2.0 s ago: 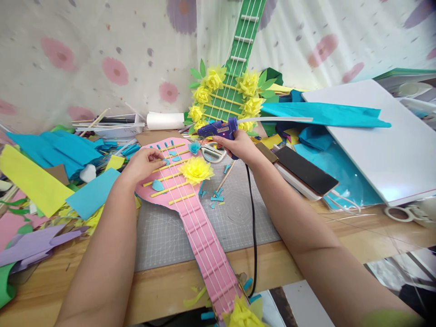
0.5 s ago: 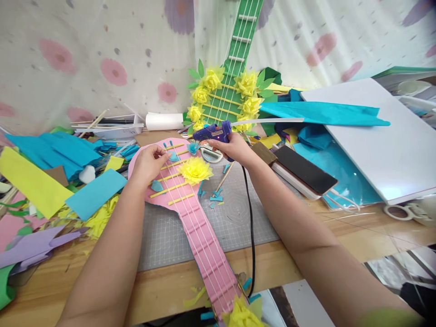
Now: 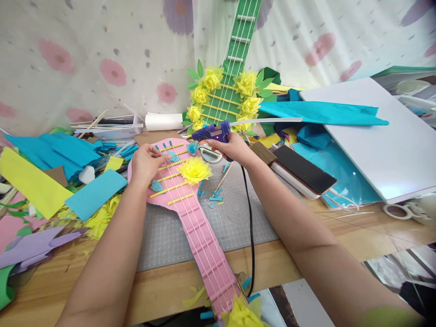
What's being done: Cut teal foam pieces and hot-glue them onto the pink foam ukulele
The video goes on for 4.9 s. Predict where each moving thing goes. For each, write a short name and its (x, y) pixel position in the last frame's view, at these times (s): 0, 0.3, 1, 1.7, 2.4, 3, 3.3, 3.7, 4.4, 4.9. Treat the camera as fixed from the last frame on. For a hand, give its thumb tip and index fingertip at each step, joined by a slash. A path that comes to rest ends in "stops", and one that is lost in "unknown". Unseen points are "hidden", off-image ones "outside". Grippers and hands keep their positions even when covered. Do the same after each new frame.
blue hot glue gun: (214, 133) (214, 132) (214, 132) (206, 142) (205, 143) (208, 138) (207, 142) (207, 141) (211, 137) (226, 122)
small teal petal: hidden (163, 155) (157, 149) (176, 155) stops
left hand: (171, 156)/(158, 154) (172, 161)/(159, 153) (156, 152)/(150, 145) (176, 155)/(166, 147) (176, 154)/(166, 147) (178, 156)/(170, 148) (177, 156)/(170, 148) (177, 155)/(170, 148) (178, 154)/(172, 149) (174, 158)/(174, 154)
right hand: (207, 141)/(214, 148) (206, 141)/(214, 149) (206, 141)/(213, 148) (201, 152)/(213, 155) (201, 153)/(211, 155) (203, 148)/(214, 152) (203, 152)/(214, 155) (202, 152)/(214, 155) (206, 147)/(217, 152) (220, 130)/(228, 141)

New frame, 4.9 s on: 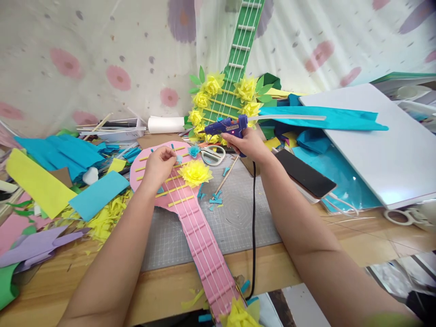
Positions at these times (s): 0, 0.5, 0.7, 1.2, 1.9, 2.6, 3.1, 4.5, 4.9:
small teal petal: (179, 160) (181, 161) (180, 161) (185, 153) (191, 153) (191, 154) (191, 152) hidden hidden
left hand: (175, 160)/(175, 156) (178, 160)/(178, 158) (178, 159)/(181, 158) (185, 161)/(184, 157) (189, 157)/(187, 158) (190, 157)/(189, 158) (191, 157)/(185, 150) (183, 146)/(172, 135) (155, 157)/(154, 150)

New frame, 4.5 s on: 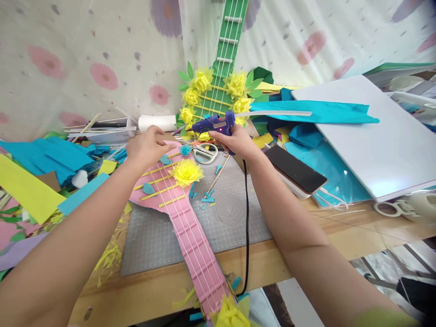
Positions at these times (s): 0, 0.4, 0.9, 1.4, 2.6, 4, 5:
blue hot glue gun: (215, 124) (212, 127) (227, 149) (227, 152) (226, 152) stops
small teal petal: hidden hidden hidden hidden (158, 165) (166, 170) (180, 160)
left hand: (173, 146)/(161, 135) (144, 158)/(144, 151) (130, 156)/(130, 154) (126, 174)/(124, 167) (167, 168)/(165, 169) (169, 159)/(165, 156) (178, 160)/(178, 164)
right hand: (209, 132)/(216, 137) (206, 136)/(214, 141) (222, 154)/(222, 163) (222, 157)/(222, 167) (220, 159)/(221, 168) (219, 159)/(220, 169) (217, 162)/(221, 170)

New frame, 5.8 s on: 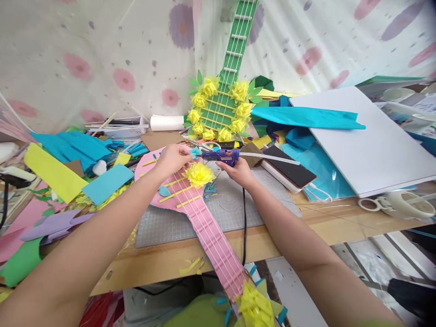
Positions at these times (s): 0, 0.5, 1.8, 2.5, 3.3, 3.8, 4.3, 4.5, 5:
blue hot glue gun: (221, 155) (222, 156) (224, 164) (225, 162) (226, 157) stops
small teal petal: (193, 154) (193, 154) (180, 158) (183, 156) (194, 155) stops
left hand: (193, 159)/(192, 161) (193, 159)/(192, 161) (180, 159)/(180, 160) (180, 157)/(178, 154) (189, 158)/(188, 154) (192, 157)/(189, 154) unknown
right hand: (216, 163)/(218, 162) (216, 162)/(218, 160) (236, 182)/(244, 174) (196, 158)/(188, 154) (199, 155)/(192, 151) stops

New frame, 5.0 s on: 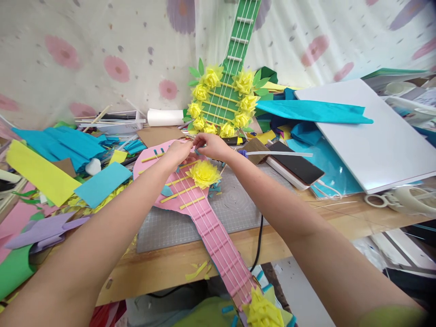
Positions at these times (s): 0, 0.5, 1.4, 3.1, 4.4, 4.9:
left hand: (195, 147)/(196, 148) (191, 146)/(192, 147) (172, 155)/(169, 156) unknown
right hand: (202, 151)/(193, 147) (202, 151)/(193, 146) (243, 182)/(240, 182) (231, 165)/(234, 162) (228, 163)/(234, 169) (228, 162)/(234, 169)

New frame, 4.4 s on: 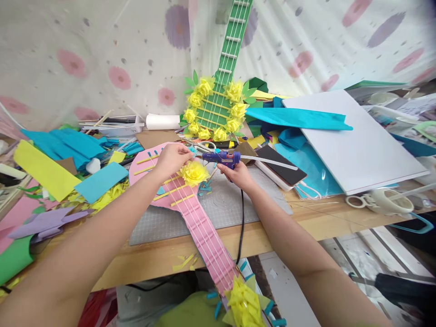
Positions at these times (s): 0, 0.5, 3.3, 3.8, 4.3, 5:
left hand: (194, 155)/(192, 158) (195, 155)/(194, 159) (182, 156)/(182, 155) (184, 154)/(184, 153) stops
right hand: (216, 164)/(223, 170) (216, 163)/(223, 170) (193, 154)/(189, 147) stops

